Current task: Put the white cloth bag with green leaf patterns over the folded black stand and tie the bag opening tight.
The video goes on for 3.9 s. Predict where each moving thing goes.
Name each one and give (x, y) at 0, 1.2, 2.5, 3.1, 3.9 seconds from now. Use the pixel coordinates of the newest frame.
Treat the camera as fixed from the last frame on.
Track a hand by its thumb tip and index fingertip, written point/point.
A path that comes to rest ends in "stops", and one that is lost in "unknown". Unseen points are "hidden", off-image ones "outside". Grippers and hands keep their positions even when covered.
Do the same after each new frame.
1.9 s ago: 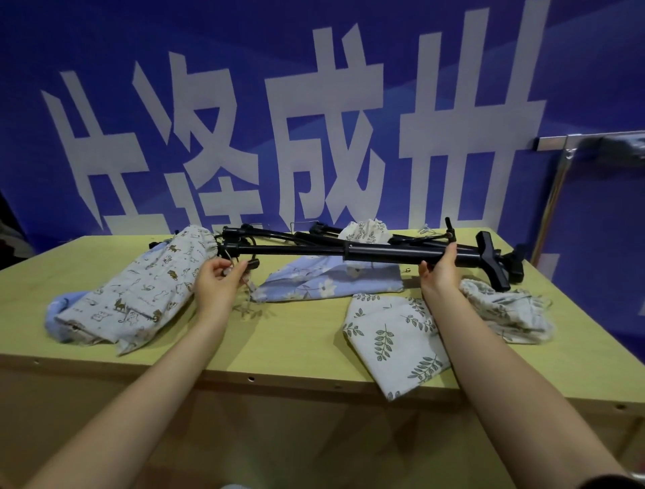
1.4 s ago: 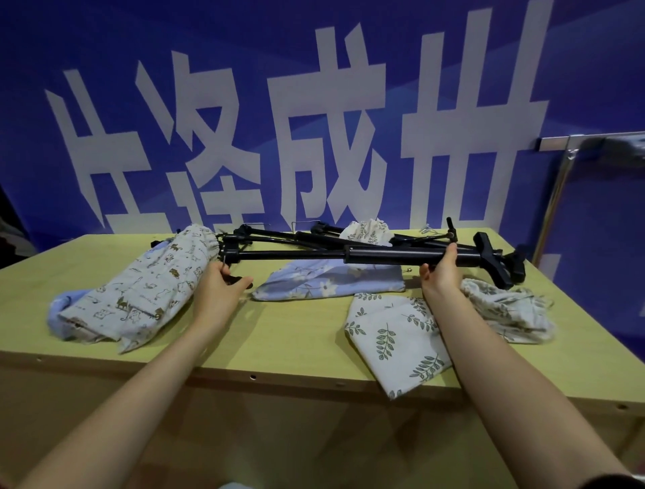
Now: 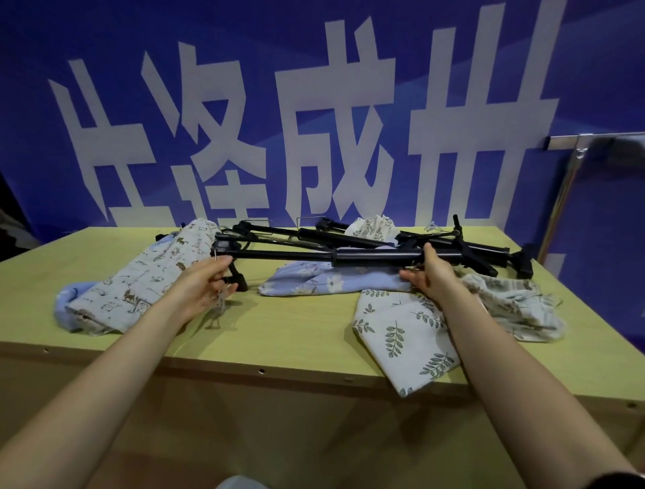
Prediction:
left hand: (233, 261)/(235, 264) (218, 280)/(230, 271) (218, 262)/(225, 255) (230, 275)/(234, 258) (238, 276)/(244, 267)
right hand: (424, 244)/(412, 261) (248, 272)/(252, 265) (242, 269)/(240, 267) (240, 281)/(235, 274) (240, 278)/(243, 285)

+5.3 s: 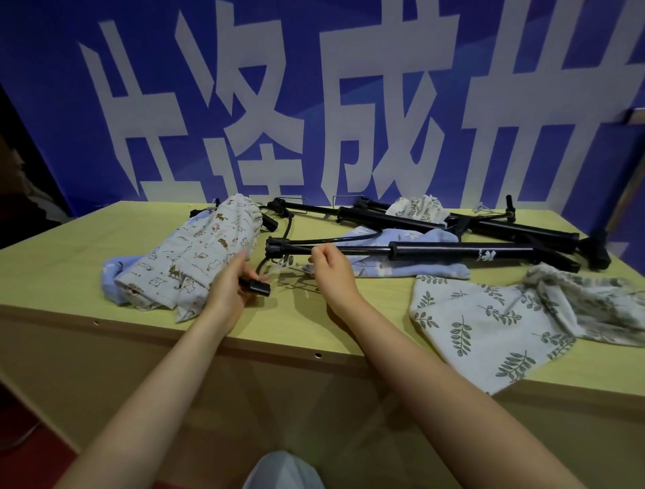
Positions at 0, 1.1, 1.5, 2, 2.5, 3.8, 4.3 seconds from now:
black pump-like folding stand: (415, 251) (413, 261) (415, 260) (420, 240) (440, 199) (389, 250) (417, 239)
left hand: (247, 253)/(256, 275) (256, 240)/(264, 269) (280, 250)/(271, 263) (285, 225)/(282, 236) (297, 156)/(309, 163) (367, 229)/(366, 253) (374, 164)/(377, 177)
right hand: (314, 247)/(309, 259) (333, 240)/(334, 256) (514, 226)/(522, 229) (556, 218)/(556, 248) (568, 195)/(558, 224) (486, 193)/(476, 215) (509, 221)/(496, 239)

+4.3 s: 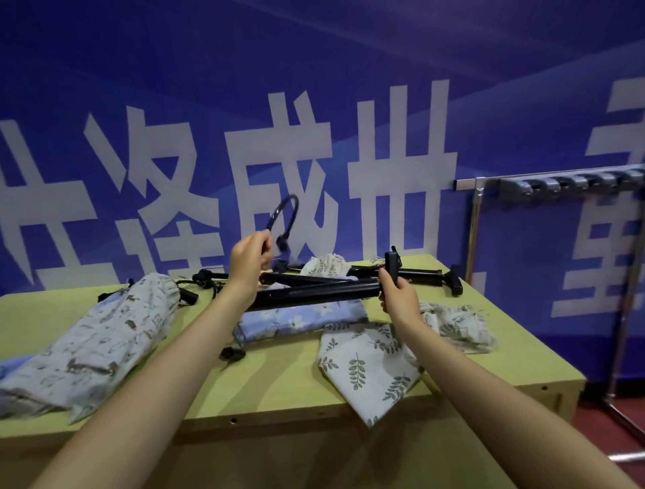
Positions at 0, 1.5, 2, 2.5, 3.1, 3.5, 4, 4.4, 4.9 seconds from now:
black pump-like folding stand: (312, 293) (316, 355) (341, 338) (346, 331) (279, 357) (281, 361) (284, 358) (282, 357) (365, 289)
left hand: (267, 237)/(269, 248) (367, 344)/(358, 332) (361, 341)/(348, 319) (359, 334)/(353, 315) (358, 333)/(354, 316) (356, 340)/(348, 328) (357, 335)/(348, 319) (357, 336)/(349, 322) (308, 264)/(305, 254)
right hand: (381, 269)/(376, 285) (406, 287)/(401, 307) (377, 282)/(378, 288) (386, 308)/(392, 307) (389, 318)/(393, 319) (388, 317)/(395, 316) (394, 314)/(400, 309) (380, 314)/(382, 323) (420, 273)/(420, 285)

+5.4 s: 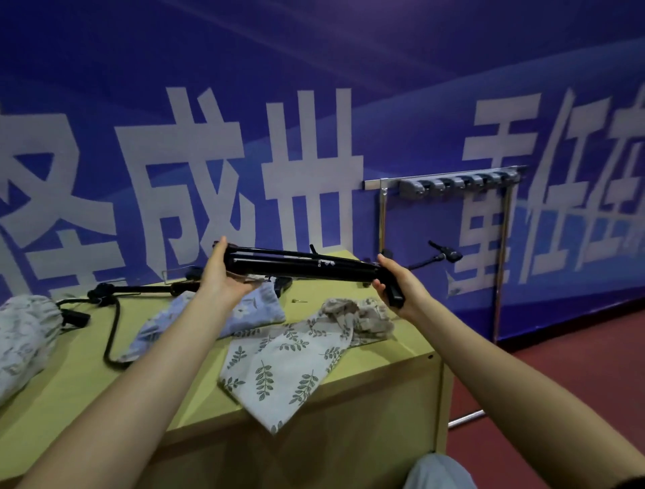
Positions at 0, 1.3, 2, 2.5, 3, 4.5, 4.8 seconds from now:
black pump-like folding stand: (305, 265) (386, 260) (370, 311) (431, 310) (380, 324) (292, 200) (271, 207)
white cloth bag with green leaves: (290, 358) (290, 358) (307, 352) (281, 371) (275, 383) (277, 280) (259, 291)
left hand: (233, 237)/(246, 247) (333, 283)/(334, 290) (327, 286)/(327, 299) (301, 303)/(308, 307) (306, 313)/(311, 324) (250, 139)/(254, 124) (231, 151)/(237, 146)
right hand: (377, 257)/(374, 270) (387, 266)/(393, 258) (375, 312)/(371, 305) (332, 315)/(344, 331) (390, 297)/(383, 293) (286, 165)/(286, 143) (268, 188)/(301, 162)

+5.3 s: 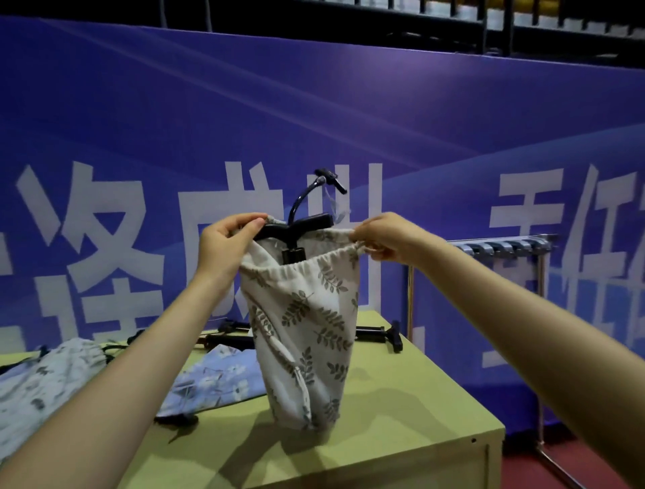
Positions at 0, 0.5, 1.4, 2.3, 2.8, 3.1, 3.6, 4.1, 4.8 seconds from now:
black pump-like folding stand: (293, 252) (292, 246) (282, 262) (292, 261) (295, 263) (294, 255) (287, 243) (283, 246) (293, 245)
white cloth bag with green leaves: (302, 328) (280, 352) (248, 344) (272, 352) (280, 352) (267, 341) (244, 343) (258, 330) (251, 345)
left hand: (259, 219)/(265, 214) (263, 225)/(272, 223) (251, 230)/(259, 215) (213, 225)/(220, 221) (250, 273)/(249, 286) (227, 251)/(232, 254) (236, 209)/(242, 218) (234, 180)/(239, 190) (251, 211)/(247, 170)
right hand: (351, 236)/(350, 244) (341, 228)/(330, 230) (289, 249)/(305, 267) (288, 236)/(313, 237) (290, 235)/(315, 240) (290, 237)/(315, 241) (298, 239)/(312, 243) (287, 242)/(308, 243) (295, 224)/(312, 236)

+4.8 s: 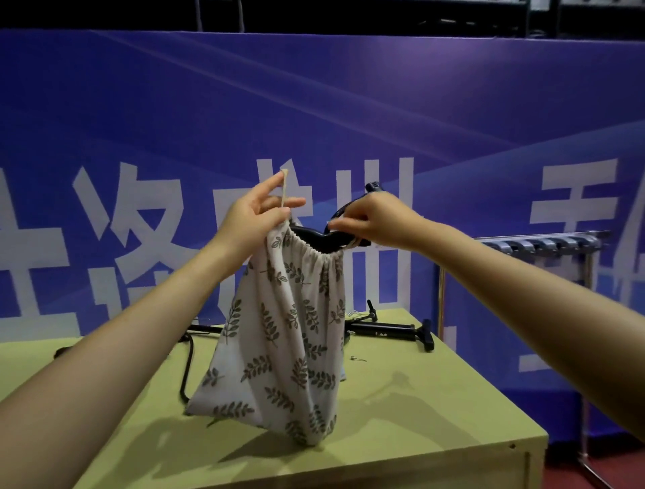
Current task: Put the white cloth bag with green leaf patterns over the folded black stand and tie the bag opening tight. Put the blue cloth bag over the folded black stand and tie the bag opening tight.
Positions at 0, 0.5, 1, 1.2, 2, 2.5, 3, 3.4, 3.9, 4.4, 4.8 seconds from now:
black pump-like folding stand: (324, 241) (332, 237) (299, 237) (274, 243) (153, 310) (122, 316) (128, 315) stops
white cloth bag with green leaves: (284, 338) (299, 349) (287, 354) (267, 362) (86, 400) (65, 421) (65, 393) stops
blue floral cloth bag: (219, 376) (219, 376) (219, 376) (219, 376) (219, 376) (219, 376) (272, 365) (277, 356) (282, 344) (271, 352) (297, 346)
left hand: (287, 207)/(283, 167) (315, 222)/(325, 182) (270, 222)/(259, 200) (221, 222)/(219, 228) (50, 331)/(66, 338) (103, 362)/(104, 342) (259, 364)/(262, 353) (283, 370)/(277, 363) (237, 338)/(247, 335) (233, 338)/(245, 334) (285, 351)/(278, 357)
right hand: (329, 220)/(345, 231) (346, 198)/(337, 186) (292, 301)/(291, 295) (265, 310)/(260, 308) (84, 338)/(93, 343) (149, 361)/(142, 356) (327, 340)/(325, 341) (322, 356)/(325, 363) (325, 338)/(328, 326) (301, 360)/(308, 373) (346, 307)/(330, 312)

